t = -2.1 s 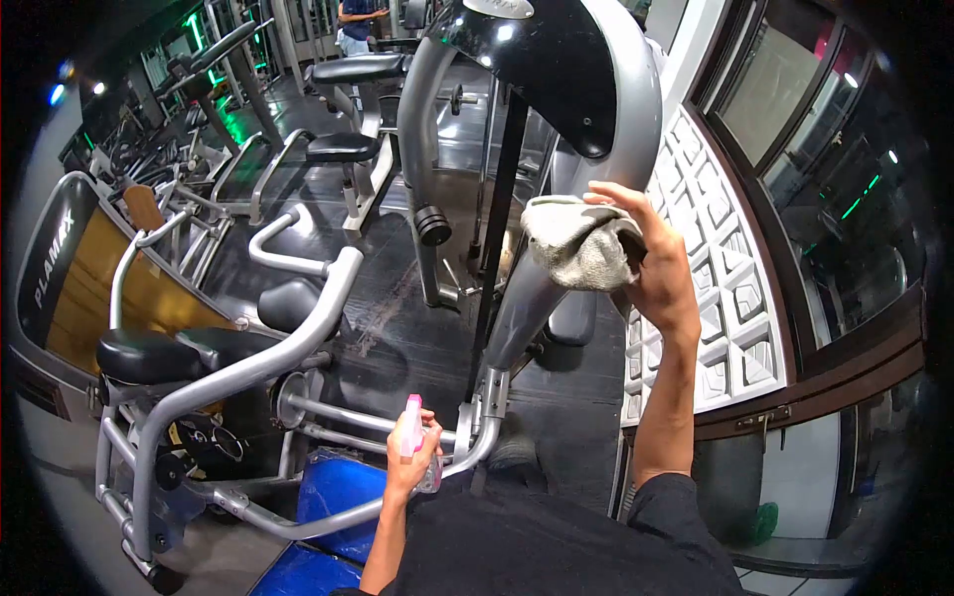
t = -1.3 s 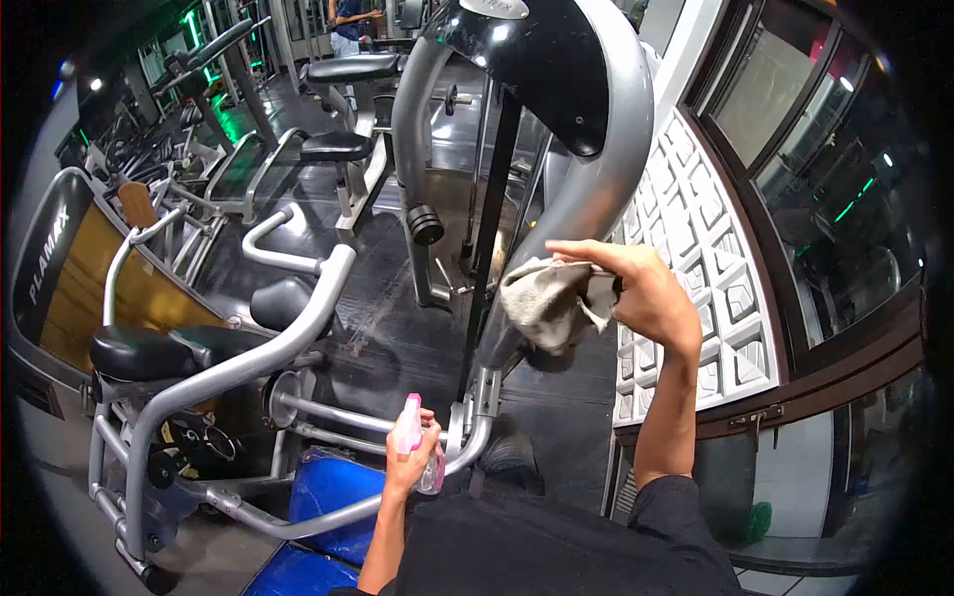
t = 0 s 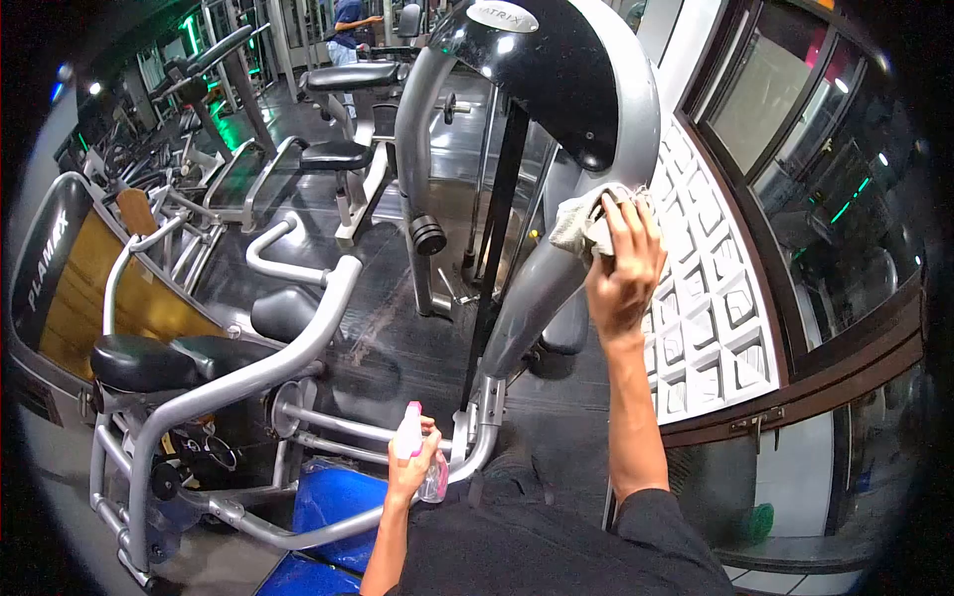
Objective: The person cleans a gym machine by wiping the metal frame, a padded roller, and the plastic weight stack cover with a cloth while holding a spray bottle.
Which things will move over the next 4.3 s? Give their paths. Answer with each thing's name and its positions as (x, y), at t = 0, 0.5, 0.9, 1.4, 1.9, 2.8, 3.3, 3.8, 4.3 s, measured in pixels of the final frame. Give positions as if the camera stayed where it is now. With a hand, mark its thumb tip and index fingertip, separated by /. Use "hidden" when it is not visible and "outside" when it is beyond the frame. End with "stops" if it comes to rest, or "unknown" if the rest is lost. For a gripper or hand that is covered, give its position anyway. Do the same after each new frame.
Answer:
off-white cleaning cloth: (590, 221) (608, 226) (535, 240) (471, 317) (476, 303) (481, 335) (487, 316) (599, 173) (617, 259)
clear spray bottle with pink nozzle: (417, 446) (416, 443) (411, 444) (395, 447) (403, 444) (404, 443) (401, 438) (436, 432) (427, 437)
left hand: (438, 430)/(431, 418) (437, 427)/(431, 417) (431, 428)/(426, 416) (415, 431)/(409, 420) (424, 429)/(418, 417) (423, 426)/(416, 415) (420, 423)/(413, 413) (460, 423)/(453, 409) (449, 423)/(443, 410)
right hand: (600, 239)/(610, 195) (603, 230)/(621, 206) (541, 256)/(526, 243) (496, 319)/(474, 307) (501, 298)/(496, 285) (485, 341)/(483, 326) (529, 312)/(499, 280) (593, 208)/(599, 193) (616, 294)/(636, 259)

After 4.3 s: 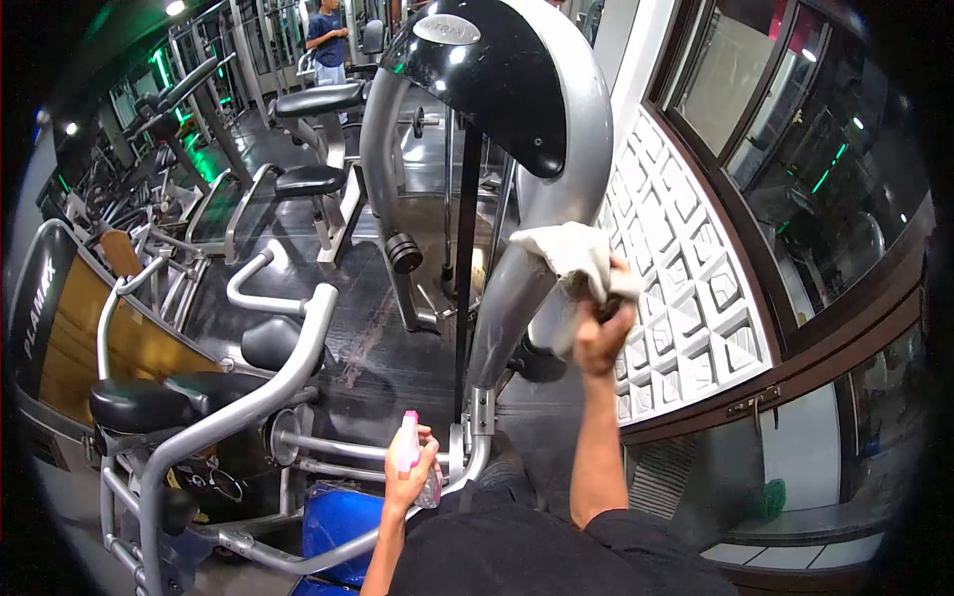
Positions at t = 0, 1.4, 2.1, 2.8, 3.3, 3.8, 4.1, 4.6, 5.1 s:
off-white cleaning cloth: (580, 262) (585, 152) (579, 42) (577, 92) (581, 225) (587, 89) (569, 261) (558, 313) (587, 115)
clear spray bottle with pink nozzle: (414, 454) (422, 453) (444, 451) (464, 423) (465, 423) (475, 421) (455, 440) (453, 440) (439, 456)
left hand: (434, 439)/(427, 427) (443, 441)/(434, 428) (466, 440)/(457, 428) (485, 407)/(474, 396) (488, 408)/(477, 397) (498, 407)/(489, 394) (477, 423)/(465, 410) (476, 422)/(466, 410) (461, 440)/(452, 429)
right hand: (583, 297)/(600, 260) (580, 188)/(575, 162) (592, 57)/(584, 28) (587, 103)/(580, 67) (569, 245)/(570, 227) (595, 106)/(595, 71) (560, 271)/(563, 254) (561, 316)/(579, 294) (578, 138)/(585, 108)

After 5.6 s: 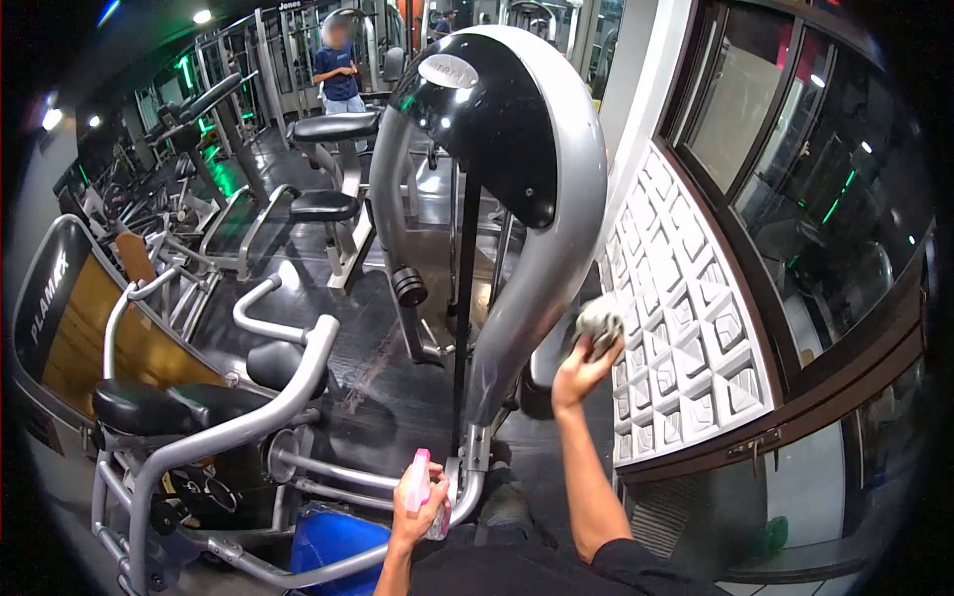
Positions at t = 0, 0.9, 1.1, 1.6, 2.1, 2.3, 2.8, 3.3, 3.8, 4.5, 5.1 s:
off-white cleaning cloth: (599, 320) (543, 77) (586, 213) (547, 424) (562, 403) (564, 389) (637, 231) (480, 60) (491, 139) (459, 158) (472, 56)
clear spray bottle with pink nozzle: (425, 490) (430, 461) (427, 465) (426, 429) (451, 332) (444, 299) (426, 257) (439, 303) (446, 357) (470, 402) (460, 410)
left hand: (447, 478)/(440, 465) (457, 455)/(451, 441) (453, 459)/(448, 446) (455, 442)/(440, 382) (488, 318)/(481, 270) (485, 279)/(476, 233) (462, 230)/(457, 209) (479, 305)/(472, 284) (481, 364)/(476, 332) (504, 409)/(504, 372) (496, 418)/(494, 379)
right hand: (579, 331)/(612, 313) (563, 88)/(549, 66) (586, 250)/(575, 215) (577, 407)/(557, 391) (594, 387)/(571, 370) (596, 372)/(570, 355) (616, 237)/(642, 208) (502, 59)/(466, 49) (513, 160)/(482, 160) (483, 138)/(449, 146) (499, 52)/(460, 45)

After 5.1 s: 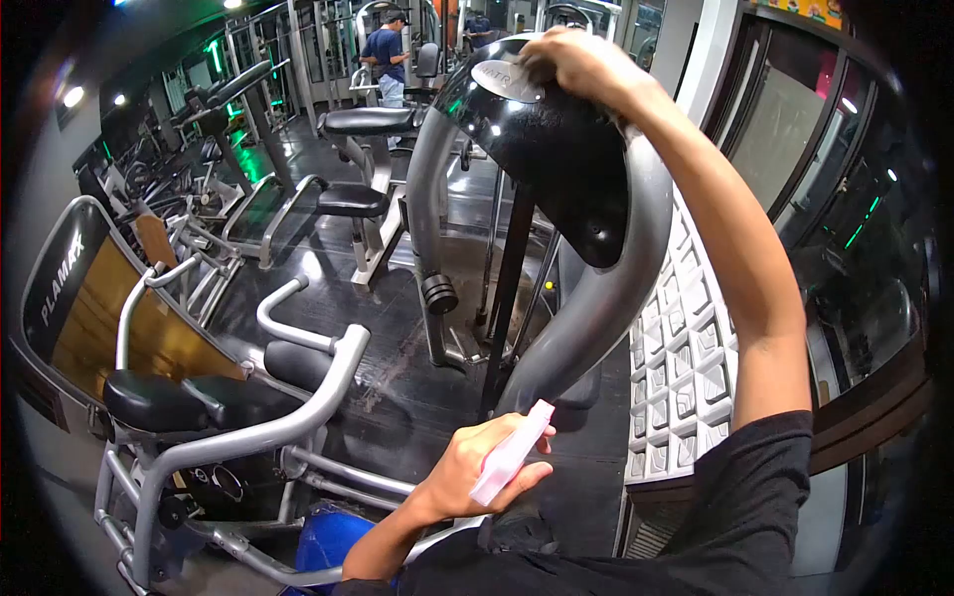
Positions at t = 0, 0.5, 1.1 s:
off-white cleaning cloth: (537, 67) (496, 117) (492, 64)
clear spray bottle with pink nozzle: (511, 454) (495, 458) (469, 474)
left hand: (547, 463)/(549, 426) (538, 469)/(534, 429) (513, 479)/(506, 443)
right hand: (566, 66)/(524, 53) (527, 106)/(492, 100) (497, 67)/(478, 58)

